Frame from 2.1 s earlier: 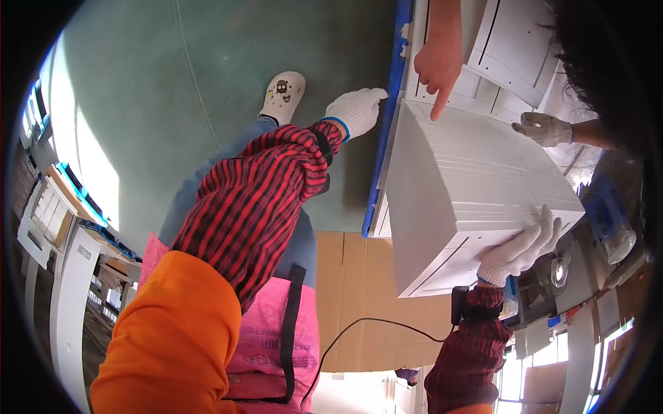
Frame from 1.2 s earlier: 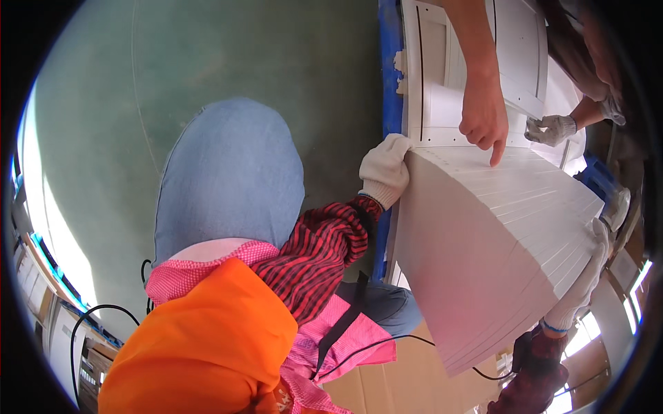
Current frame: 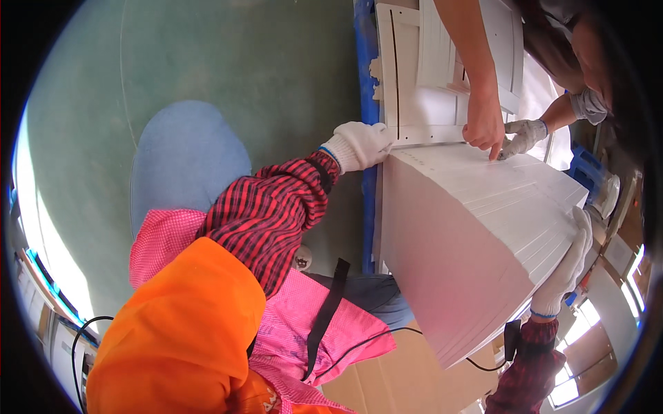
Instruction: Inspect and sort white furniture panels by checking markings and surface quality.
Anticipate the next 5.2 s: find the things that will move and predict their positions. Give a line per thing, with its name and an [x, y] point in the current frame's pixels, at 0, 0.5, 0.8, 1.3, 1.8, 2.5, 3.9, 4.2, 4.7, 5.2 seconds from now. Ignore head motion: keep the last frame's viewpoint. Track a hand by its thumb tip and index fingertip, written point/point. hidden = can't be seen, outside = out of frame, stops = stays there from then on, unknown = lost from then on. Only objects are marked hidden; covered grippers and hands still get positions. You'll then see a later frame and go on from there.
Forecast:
white framed furniture panel with groove and drilled holes: hidden hidden hidden hidden hidden hidden [396, 272] [394, 266] [389, 255] [391, 260]
left hand: [387, 145]/[381, 142] [386, 153]/[386, 145] [382, 162]/[390, 151] [382, 164]/[386, 156] [384, 166]/[390, 157] [384, 165]/[388, 157] [364, 138]/[365, 131] [361, 135]/[364, 127] [358, 133]/[364, 125] [357, 139]/[365, 130]
right hand: [584, 235]/[578, 210] [585, 246]/[578, 221] [588, 246]/[580, 223] [585, 239]/[584, 224] [588, 245]/[585, 230] [582, 241]/[583, 226] [366, 289]/[388, 290] [359, 286]/[382, 287] [382, 287]/[375, 291] [394, 294]/[384, 296]

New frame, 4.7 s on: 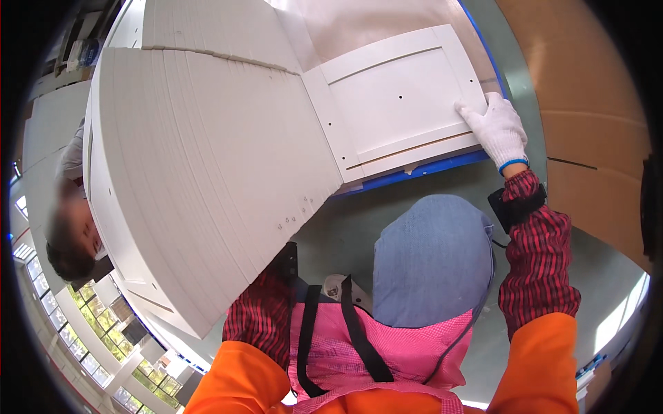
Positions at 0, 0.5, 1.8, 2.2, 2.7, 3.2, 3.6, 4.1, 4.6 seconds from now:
white framed furniture panel with groove and drilled holes: [398, 100] [402, 97] [411, 94] [416, 98] stops
left hand: [252, 199]/[247, 195] [255, 199]/[249, 194] [251, 208]/[241, 198] [252, 206]/[241, 194] [250, 209]/[240, 197] [247, 219]/[236, 206] [243, 228]/[233, 214] [247, 226]/[239, 217] [243, 228]/[235, 220]
right hand: [458, 106]/[488, 106] [463, 84]/[492, 91] [470, 81]/[501, 79] [449, 95]/[455, 83] [370, 182]/[355, 166] [365, 213]/[342, 172] [357, 217]/[343, 180] stops

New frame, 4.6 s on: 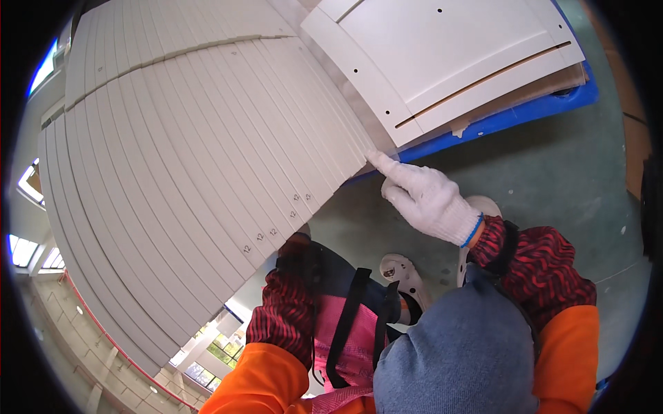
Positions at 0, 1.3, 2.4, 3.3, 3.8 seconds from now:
left hand: [288, 207]/[279, 200] [290, 208]/[278, 197] [289, 208]/[279, 196] [281, 220]/[272, 208] [259, 238]/[255, 223]
right hand: [392, 189]/[376, 150] [329, 207]/[353, 179] [342, 191]/[357, 159] [359, 177]/[358, 156] [322, 192]/[360, 167]

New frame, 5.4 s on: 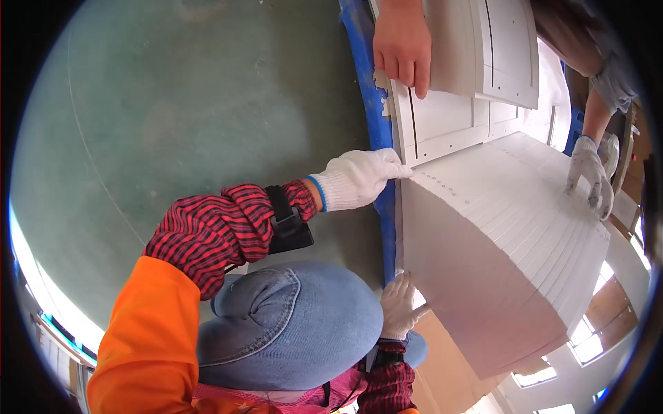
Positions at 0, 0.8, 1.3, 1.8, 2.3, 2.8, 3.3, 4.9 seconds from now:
left hand: [385, 174]/[405, 176] [400, 180]/[419, 173] [404, 179]/[422, 180] [411, 187]/[436, 190] [414, 187]/[432, 188] [417, 187]/[435, 187] [414, 190]/[435, 191] [425, 207]/[440, 195]
right hand: [436, 302]/[416, 273] [406, 288]/[403, 278] [405, 288]/[400, 279] [404, 289]/[401, 277] [404, 287]/[401, 276] [403, 287]/[400, 277] [403, 287]/[400, 277] [395, 282]/[393, 277]

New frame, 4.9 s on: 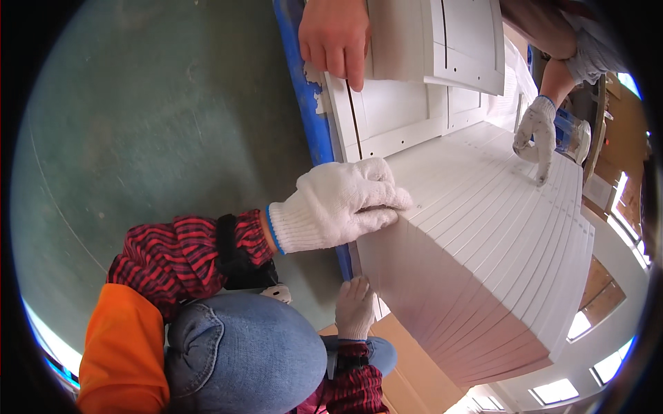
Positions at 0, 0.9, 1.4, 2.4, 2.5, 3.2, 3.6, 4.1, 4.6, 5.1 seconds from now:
left hand: [387, 218]/[404, 202] [387, 218]/[407, 203] [384, 210]/[401, 196] [355, 174]/[361, 167] [353, 171]/[358, 165] [388, 148]/[378, 124] [388, 151]/[377, 129] [380, 153]/[377, 130] [366, 155]/[382, 126] [351, 144]/[376, 136]
right hand: [366, 289]/[363, 284] [372, 290]/[369, 284] [371, 284]/[368, 276] [346, 274]/[345, 263] [342, 274]/[342, 263] [364, 273]/[366, 246] [364, 275]/[367, 248] [352, 269]/[345, 248] [363, 267]/[366, 250] [389, 291]/[398, 278]

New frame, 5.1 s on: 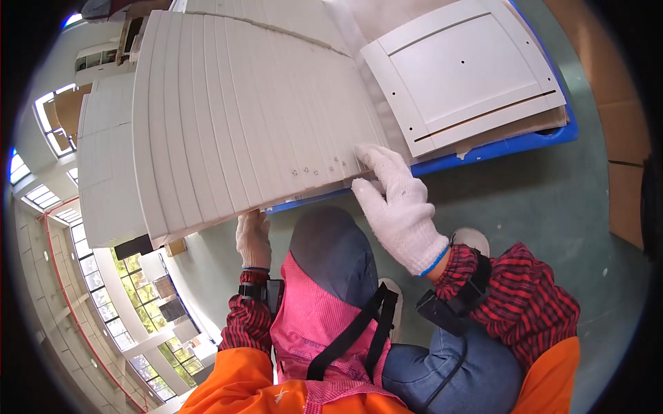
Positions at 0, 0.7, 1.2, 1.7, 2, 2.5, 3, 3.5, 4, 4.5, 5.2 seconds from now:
left hand: [260, 220]/[257, 205] [262, 223]/[258, 208] [264, 222]/[258, 209] [263, 225]/[256, 210] [266, 221]/[261, 212] [268, 218]/[262, 210] [263, 200]/[267, 191] [271, 197]/[272, 183] [267, 200]/[255, 186] [294, 189]/[288, 177] [293, 187]/[282, 173]
right hand: [362, 183]/[362, 155] [359, 186]/[345, 165] [355, 192]/[339, 170] [356, 189]/[337, 172] [356, 191]/[336, 177] [374, 145]/[363, 136] [159, 49]/[294, 28] [167, 5]/outside [108, 15]/outside unknown

